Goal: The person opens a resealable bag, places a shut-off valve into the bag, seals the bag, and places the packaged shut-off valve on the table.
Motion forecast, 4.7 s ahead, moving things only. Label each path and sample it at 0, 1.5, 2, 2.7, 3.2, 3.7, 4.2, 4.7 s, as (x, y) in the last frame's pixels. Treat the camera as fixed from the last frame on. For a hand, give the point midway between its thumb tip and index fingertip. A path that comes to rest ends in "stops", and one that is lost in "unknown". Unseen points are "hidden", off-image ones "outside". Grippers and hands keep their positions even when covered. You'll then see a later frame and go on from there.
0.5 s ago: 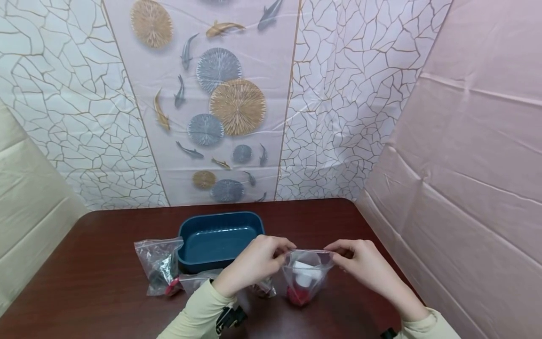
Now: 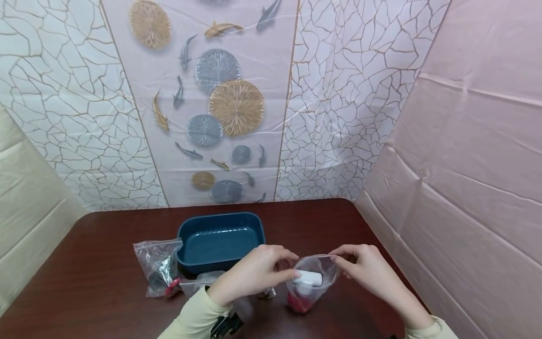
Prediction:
clear resealable bag containing a white and red shut-off valve: (307, 283) (298, 297) (295, 299) (294, 300) (291, 302) (290, 302) (296, 299) (297, 296)
left hand: (305, 265) (289, 285) (286, 289) (287, 290) (281, 289) stops
right hand: (334, 255) (296, 284) (292, 286) (291, 285) (288, 286) (288, 288) (299, 287) (308, 285)

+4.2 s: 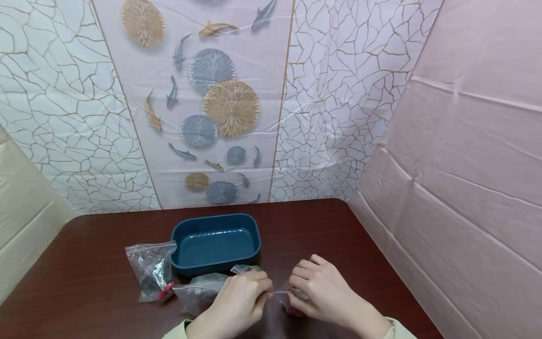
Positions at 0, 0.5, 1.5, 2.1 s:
right hand: (295, 288) (305, 286) (303, 288) (318, 286)

